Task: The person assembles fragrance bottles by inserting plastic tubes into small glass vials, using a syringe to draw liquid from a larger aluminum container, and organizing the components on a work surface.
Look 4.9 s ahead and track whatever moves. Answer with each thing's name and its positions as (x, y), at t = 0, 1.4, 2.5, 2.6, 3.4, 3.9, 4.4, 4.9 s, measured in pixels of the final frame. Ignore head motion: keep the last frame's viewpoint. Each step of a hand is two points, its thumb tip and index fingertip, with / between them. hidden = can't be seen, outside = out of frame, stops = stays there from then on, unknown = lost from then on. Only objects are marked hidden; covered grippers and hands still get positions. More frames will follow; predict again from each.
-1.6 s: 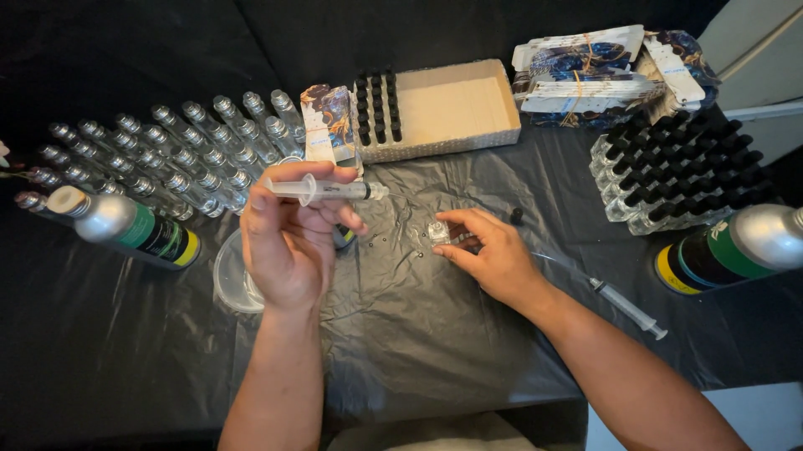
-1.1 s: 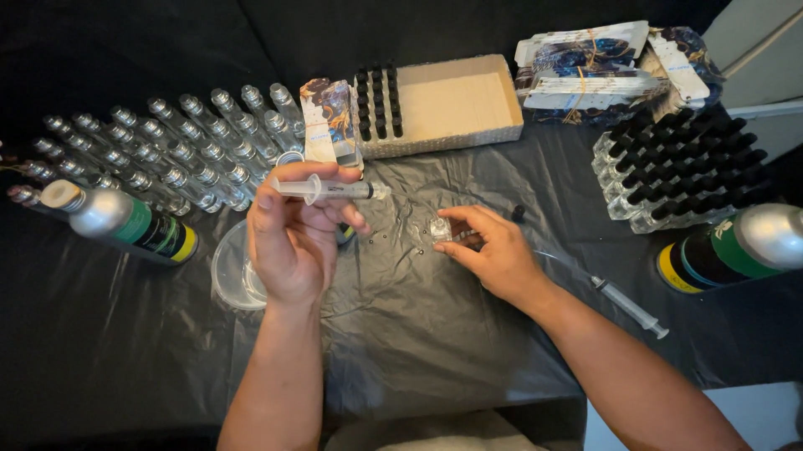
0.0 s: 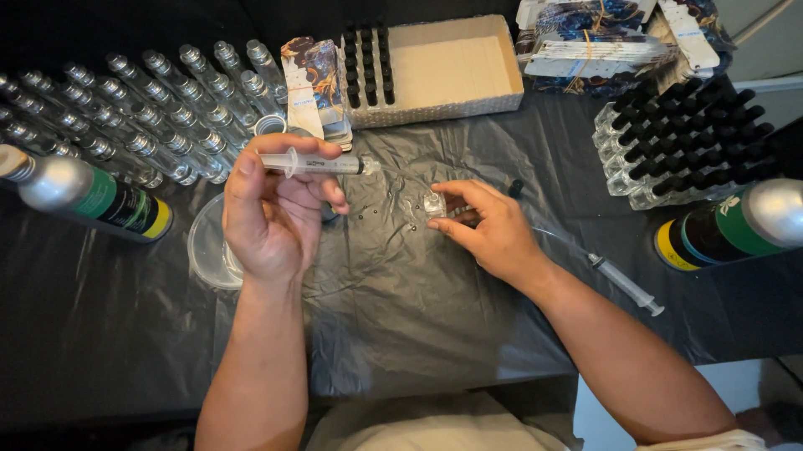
clear syringe with thin tube: (314, 164) (327, 164) (328, 164) (330, 165) (339, 166) (337, 163) (328, 166) (326, 169)
left hand: (244, 161)/(306, 145) (270, 175)/(319, 135) (276, 178)/(319, 133) (273, 173)/(324, 138) (298, 167)/(326, 136) (293, 173)/(329, 136) (267, 172)/(308, 147) (262, 169)/(311, 142)

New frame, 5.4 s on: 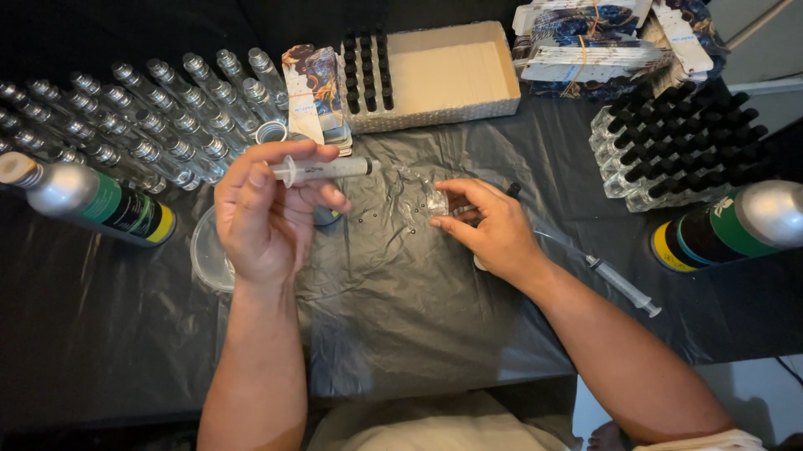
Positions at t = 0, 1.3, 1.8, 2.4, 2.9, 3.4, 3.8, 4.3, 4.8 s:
clear syringe with thin tube: (321, 169) (311, 191) (445, 256) (446, 277) stops
small square glass vial: (437, 203) (455, 182) (500, 154) (510, 157) (501, 170) (496, 184) (506, 173) (499, 185) (536, 146)
left hand: (257, 172)/(305, 147) (262, 218)/(301, 185) (458, 310)/(454, 291) (458, 282)/(464, 249) (451, 273)/(457, 245) stops
right hand: (435, 219)/(438, 183) (452, 196)/(462, 156) (501, 157)/(519, 128) (516, 160)/(529, 128) (496, 180)/(508, 144) (503, 186)/(506, 143) (505, 181)/(511, 143) (502, 190)/(505, 149) (539, 151)/(558, 114)

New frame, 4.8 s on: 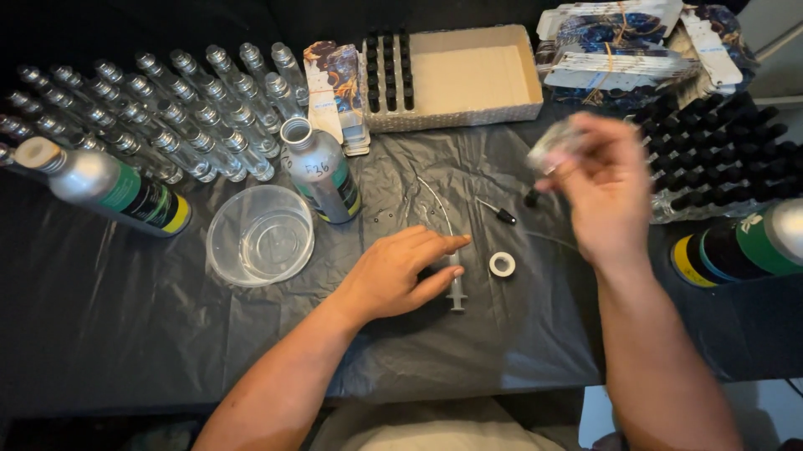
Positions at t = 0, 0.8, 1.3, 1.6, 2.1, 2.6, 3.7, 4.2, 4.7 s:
small square glass vial: (552, 148) (523, 166) (474, 203) (451, 213) (439, 213) (379, 208) (260, 222) (255, 212) (257, 211)
left hand: (459, 271)/(464, 243) (460, 266)/(464, 240) (449, 246)/(452, 218) (450, 232)/(447, 203) (441, 224)/(435, 206) (394, 227)/(379, 195) (264, 236)/(262, 212) (272, 220)/(264, 198) (280, 228)/(268, 208)
right hand: (555, 153)/(577, 116) (522, 170)/(541, 145) (472, 217)/(478, 179) (452, 229)/(463, 179) (444, 236)/(451, 187) (462, 212)/(465, 183) (458, 218)/(457, 190) stops

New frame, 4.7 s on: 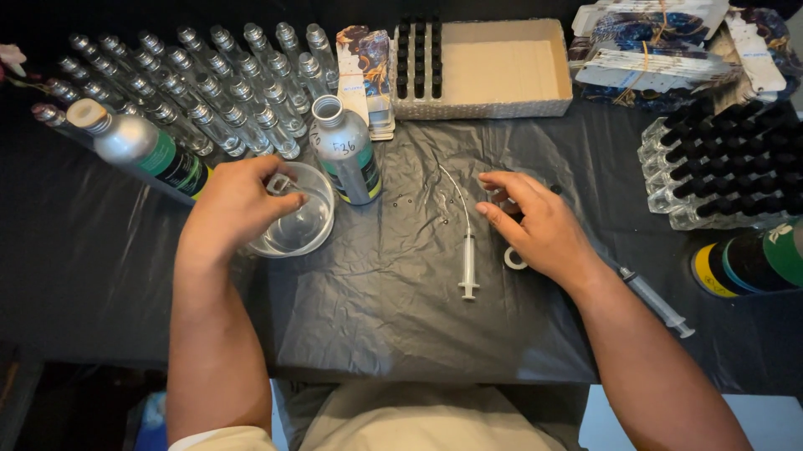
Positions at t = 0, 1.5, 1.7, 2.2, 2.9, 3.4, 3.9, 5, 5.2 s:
small square glass vial: (281, 185) (275, 186) (274, 188) (249, 191) (297, 191) (433, 179) (448, 183) (465, 197) (462, 195)
black spray pump with dip tube: (523, 210) (523, 210) (523, 210) (518, 208) (519, 204) (519, 180) (515, 184) (494, 195) (493, 194)
left hand: (303, 203)/(292, 184) (298, 196)/(286, 183) (299, 199)/(287, 184) (266, 190)/(245, 188) (295, 208)/(296, 169) (449, 188)/(441, 157) (457, 197)/(453, 167) (476, 208)/(475, 181) (472, 204)/(473, 181)
right hand: (481, 205)/(481, 177) (555, 164)/(546, 148) (561, 163)/(554, 149) (518, 199)/(524, 186) (515, 216)/(517, 198) (516, 186)/(520, 177) (507, 187)/(508, 181) (504, 182)/(498, 185) (496, 203)/(490, 189)

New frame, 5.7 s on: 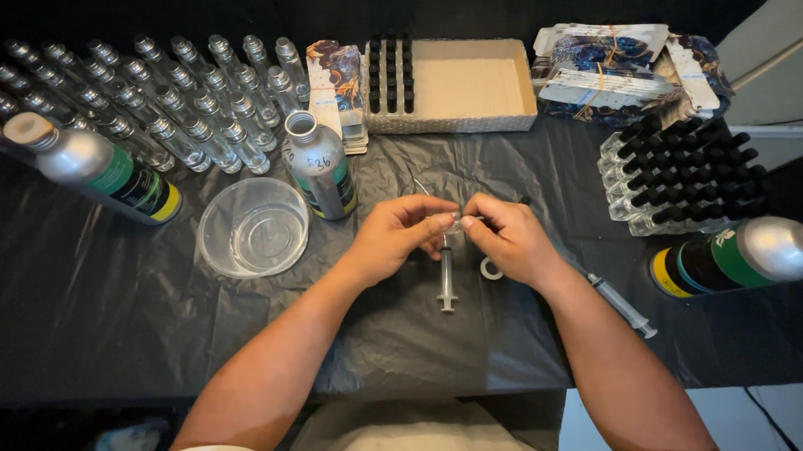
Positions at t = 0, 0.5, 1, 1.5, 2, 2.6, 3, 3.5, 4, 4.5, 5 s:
small square glass vial: (440, 218) (441, 212) (442, 206) (436, 203) (440, 205) (448, 207) (457, 206) (487, 83) (453, 53) (449, 51) (440, 41)
black spray pump with dip tube: (464, 219) (464, 209) (464, 201) (460, 196) (460, 202) hidden hidden hidden hidden hidden hidden
black vial cap: hidden hidden (540, 198) (505, 185) (481, 196) (471, 196) (483, 191) (504, 66) (456, 36) (450, 33) (440, 24)
left hand: (448, 219)/(454, 206) (452, 218)/(449, 194) (442, 208)/(442, 188) (440, 204)/(438, 187) (444, 207)/(441, 189) (446, 201)/(442, 187) (444, 195)/(438, 179) (492, 230)/(483, 203) (493, 253)/(488, 228) stops
right hand: (466, 221)/(465, 232) (462, 208)/(465, 227) (524, 211)/(526, 189) (502, 194)/(503, 173) (476, 203)/(478, 183) (467, 206)/(469, 181) (459, 211)/(463, 182) (486, 95)/(493, 70) (446, 64)/(462, 55) (446, 62)/(457, 52) (462, 58)/(459, 43)

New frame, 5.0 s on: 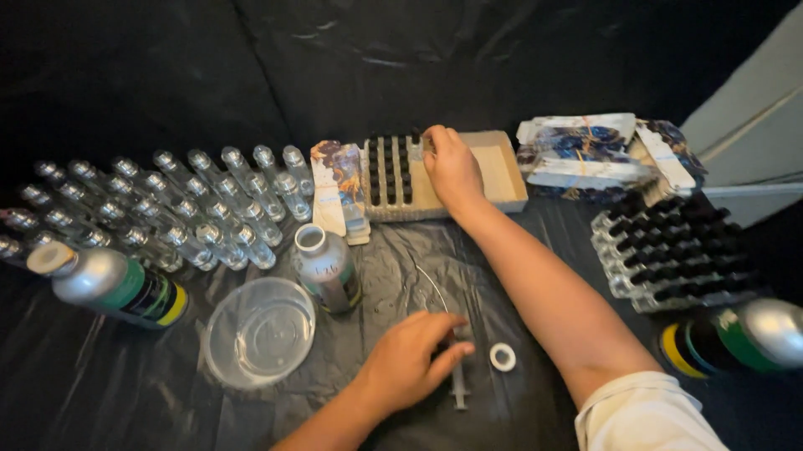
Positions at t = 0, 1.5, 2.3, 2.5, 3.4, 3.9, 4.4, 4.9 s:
small square glass vial: hidden (613, 265) (510, 263) (439, 280) (411, 298) (417, 304) (417, 311) (417, 317)
black vial cap: hidden hidden (535, 249) (461, 262) (501, 256) hidden hidden hidden
black spray pump with dip tube: hidden hidden hidden hidden (434, 283) (440, 291) (438, 300) (443, 302)
left hand: (469, 350)/(464, 324) (427, 313)/(424, 306) (432, 310)/(428, 294) (444, 318)/(430, 270) (424, 310)/(418, 288) (429, 314)/(422, 288) (429, 315)/(435, 313) (418, 301)/(423, 320)
right hand: (430, 153)/(427, 140) (605, 272)/(624, 249) (519, 267)/(534, 240) (448, 282)/(459, 251) (490, 266)/(493, 249) (460, 270)/(465, 266) (436, 296)/(446, 317) (443, 312)/(437, 310)

